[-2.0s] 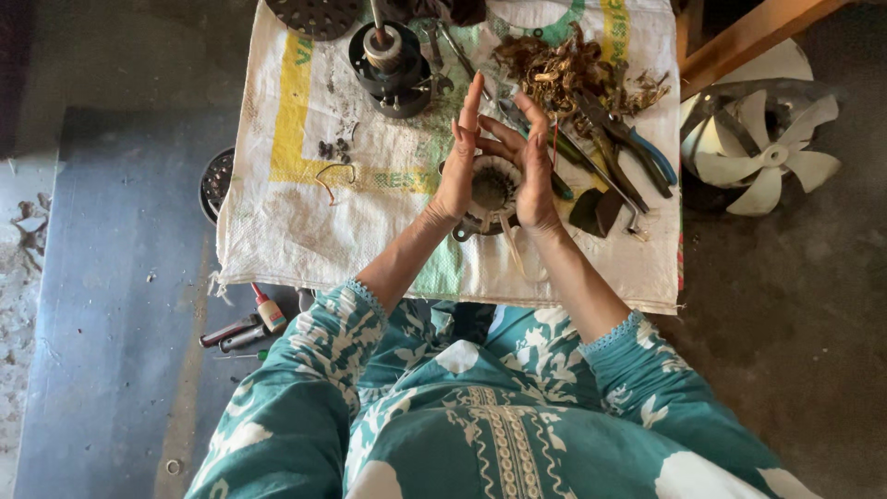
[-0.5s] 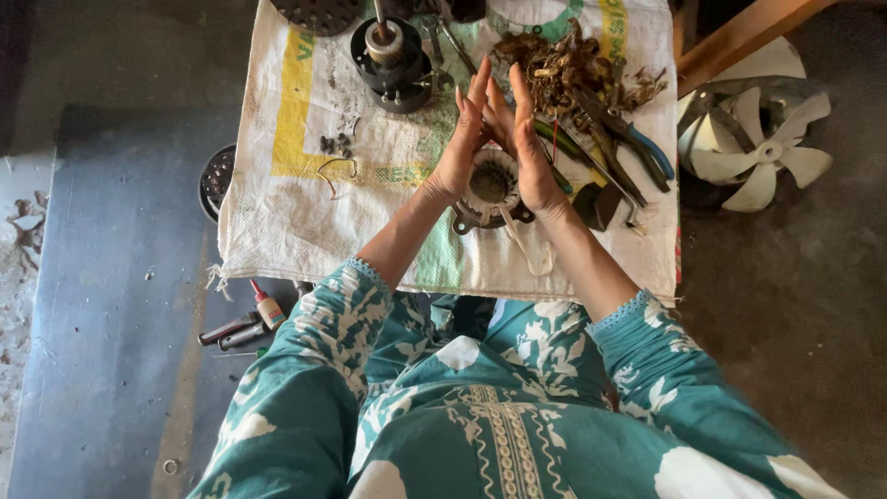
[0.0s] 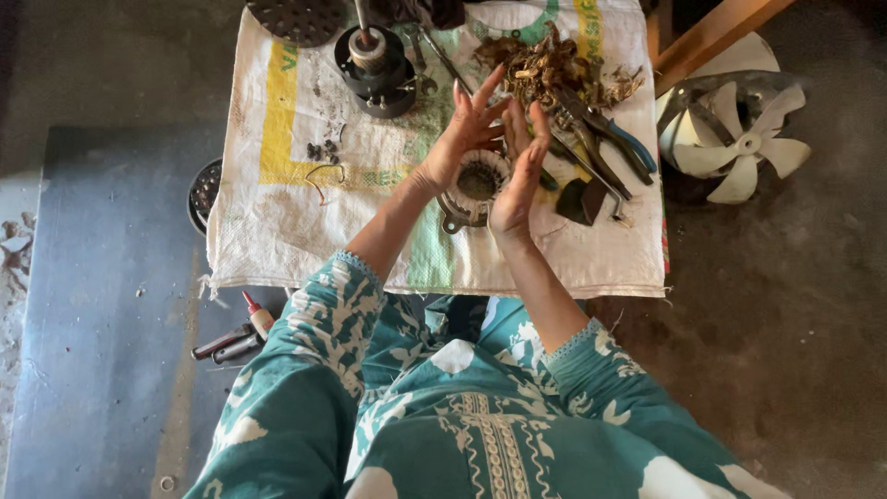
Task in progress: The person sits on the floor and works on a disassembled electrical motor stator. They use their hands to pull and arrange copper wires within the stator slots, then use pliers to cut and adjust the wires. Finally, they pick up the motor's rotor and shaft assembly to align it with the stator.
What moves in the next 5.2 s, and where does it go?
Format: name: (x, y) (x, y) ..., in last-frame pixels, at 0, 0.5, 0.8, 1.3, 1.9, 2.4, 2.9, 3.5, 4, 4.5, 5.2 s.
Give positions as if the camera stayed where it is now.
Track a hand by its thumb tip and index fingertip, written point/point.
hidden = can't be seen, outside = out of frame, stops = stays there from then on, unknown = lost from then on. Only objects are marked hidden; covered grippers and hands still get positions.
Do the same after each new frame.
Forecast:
green-handled cutting pliers: (554, 154) (554, 154) (554, 154) (554, 154) (554, 154) (554, 154) (554, 154) (527, 123) (549, 179) (578, 199) (538, 303)
white binding tape strip: (505, 247) (505, 247) (505, 247) (505, 247) (505, 247) (512, 234) (482, 244) (490, 220) (482, 231) (472, 223) (468, 206)
left hand: (454, 96)/(497, 68) (457, 90)/(501, 69) (423, 112)/(461, 80) (467, 133)/(453, 81) (378, 158)/(382, 117) (444, 205)/(439, 206) (478, 205)/(481, 205) (480, 207)/(493, 215) (493, 210)/(493, 217) (485, 205)/(476, 206) (479, 187)/(470, 177)
right hand: (540, 151)/(539, 106) (525, 150)/(536, 100) (559, 142)/(528, 101) (529, 141)/(529, 103) (608, 162)/(568, 133) (504, 213)/(512, 210) (537, 206)/(531, 199) (533, 156)/(537, 116) (572, 187)/(577, 169) (615, 194)/(624, 170) (561, 255)/(539, 232)

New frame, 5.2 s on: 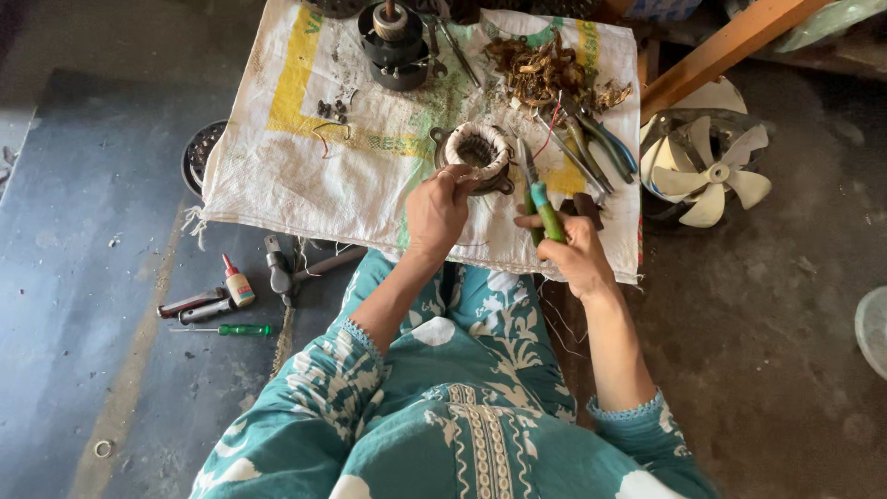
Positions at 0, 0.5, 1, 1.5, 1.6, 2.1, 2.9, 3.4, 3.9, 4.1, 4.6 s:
green-handled cutting pliers: (536, 198) (505, 218) (503, 220) (501, 216) (504, 216) (513, 210) (518, 191) (519, 176) (511, 177) (508, 174) (520, 177)
white binding tape strip: (467, 177) (465, 179) (463, 179) (459, 182) hidden hidden hidden hidden hidden hidden (435, 177)
left hand: (473, 178)/(466, 169) (465, 184)/(456, 181) (463, 185)/(457, 183) (466, 184)/(460, 172) (466, 182)/(465, 175) (453, 166)/(453, 195) (463, 185)/(467, 176) (455, 173)/(454, 169) (465, 154)/(462, 169) (459, 155)/(449, 170) (463, 173)/(463, 166)
right hand: (540, 248)/(521, 226) (525, 265)/(501, 251) (528, 267)/(502, 251) (521, 262)/(501, 248) (521, 260)/(502, 246) (528, 258)/(506, 241) (530, 240)/(501, 219) (531, 219)/(505, 199) (526, 222)/(499, 202) stops

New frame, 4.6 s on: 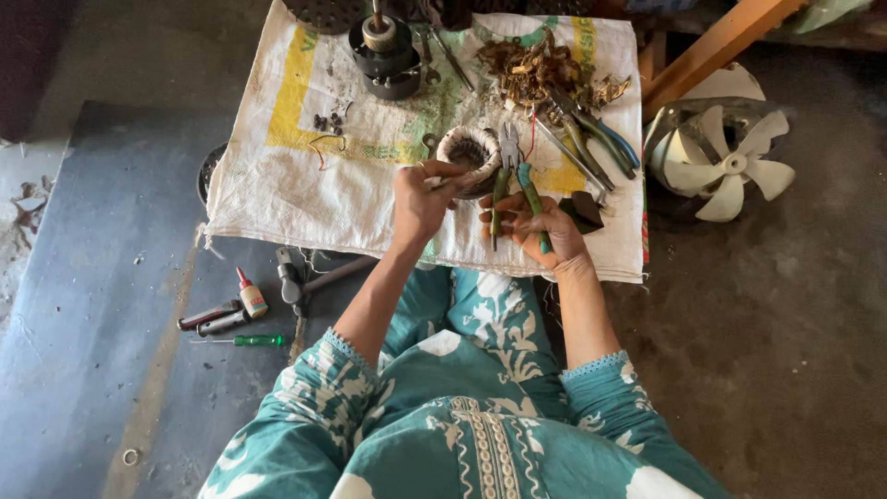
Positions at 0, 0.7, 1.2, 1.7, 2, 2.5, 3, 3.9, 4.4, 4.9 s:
green-handled cutting pliers: (514, 176) (512, 181) (506, 189) (485, 221) stops
left hand: (460, 176)/(461, 168) (461, 159)/(445, 179) (455, 153)/(453, 187) (457, 144)/(454, 180) (456, 146)/(453, 179) (457, 148)/(452, 181) (460, 155)/(455, 189) stops
right hand: (526, 224)/(500, 207) (528, 229)/(501, 211) (521, 239)/(495, 225) (508, 267)/(475, 249) (502, 260)/(470, 242) (497, 259)/(466, 243) (492, 257)/(471, 244) (482, 237)/(468, 239) (478, 228)/(466, 254) (473, 233)/(470, 257)

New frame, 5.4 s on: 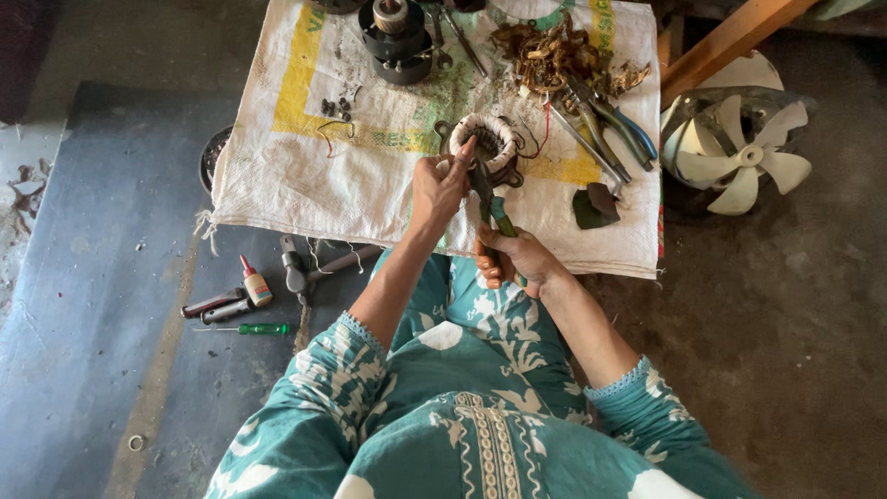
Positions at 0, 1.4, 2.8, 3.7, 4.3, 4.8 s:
green-handled cutting pliers: (492, 211) (492, 212) (548, 172) (558, 174) (508, 219) (504, 221)
white binding tape strip: (443, 166) (442, 167) (376, 167) (378, 174) stops
left hand: (470, 145)/(467, 180) (468, 146)/(468, 176) (461, 164)/(442, 135) (485, 199)/(480, 162) (475, 178)/(466, 166) (467, 167)/(467, 170)
right hand: (483, 227)/(484, 252) (481, 252)/(476, 251) (535, 197)/(517, 196) (539, 205)/(521, 194) (520, 265)/(518, 251) (514, 268)/(503, 263)

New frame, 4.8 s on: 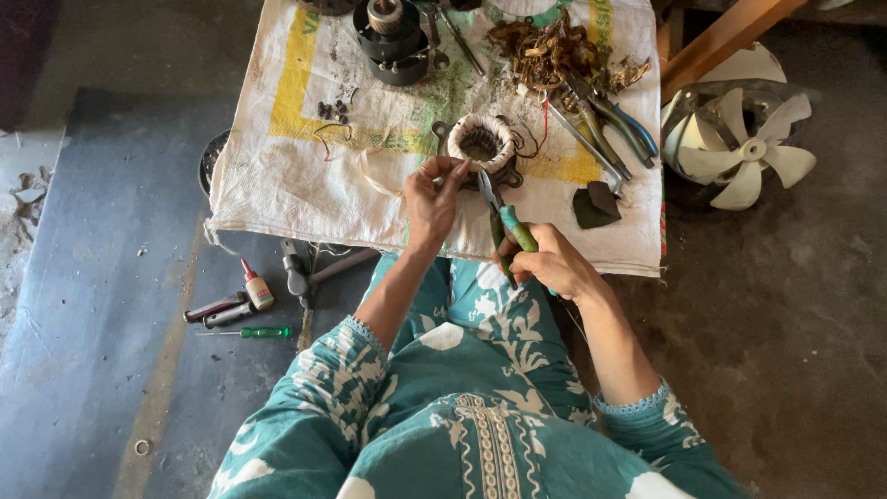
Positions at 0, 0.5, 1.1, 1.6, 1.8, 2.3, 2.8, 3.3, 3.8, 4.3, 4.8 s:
green-handled cutting pliers: (503, 219) (495, 216) (496, 214) (496, 210) (495, 209) (495, 209) (534, 180) (554, 158) (551, 161) (549, 159) (537, 173)
left hand: (465, 165)/(465, 168) (464, 163)/(465, 167) (468, 162)/(466, 171) (466, 162)/(464, 172) (465, 161)/(461, 173) (462, 165)/(459, 167) (460, 160)/(459, 161) (475, 171)/(469, 154) (474, 160)/(467, 162) (474, 154)/(459, 180) (476, 149)/(459, 180)
right hand: (514, 267)/(504, 261) (505, 260)/(494, 255) (504, 257)/(487, 252) (503, 253)/(492, 250) (503, 252)/(497, 246) (505, 252)/(493, 244) (539, 227)/(529, 217) (546, 200)/(542, 188) (543, 202)/(539, 191) (543, 201)/(540, 190) (535, 218)/(531, 211)

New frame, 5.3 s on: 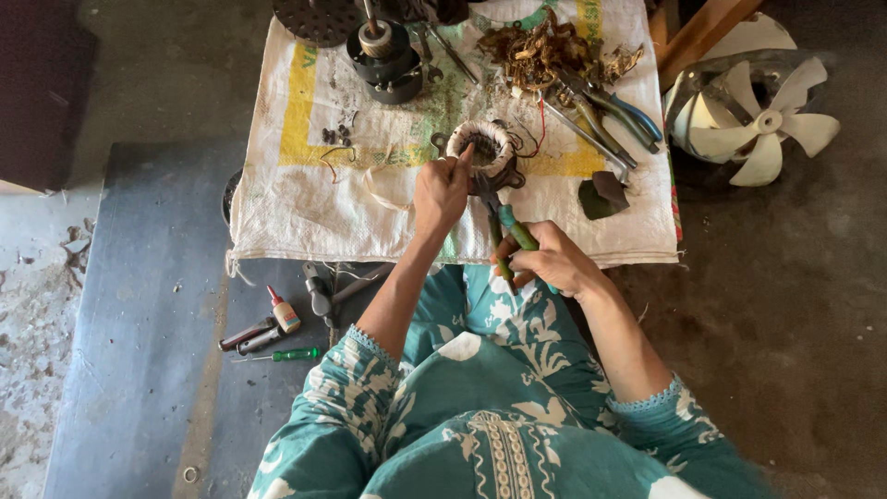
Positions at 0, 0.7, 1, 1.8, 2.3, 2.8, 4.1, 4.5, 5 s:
right hand: (509, 263)/(500, 261) (497, 255)/(488, 251) (497, 252)/(491, 249) (502, 252)/(497, 249) (496, 252)/(493, 240) (482, 247)/(477, 257) (478, 256)/(480, 261) (478, 255)/(481, 260) (490, 259)/(484, 249)

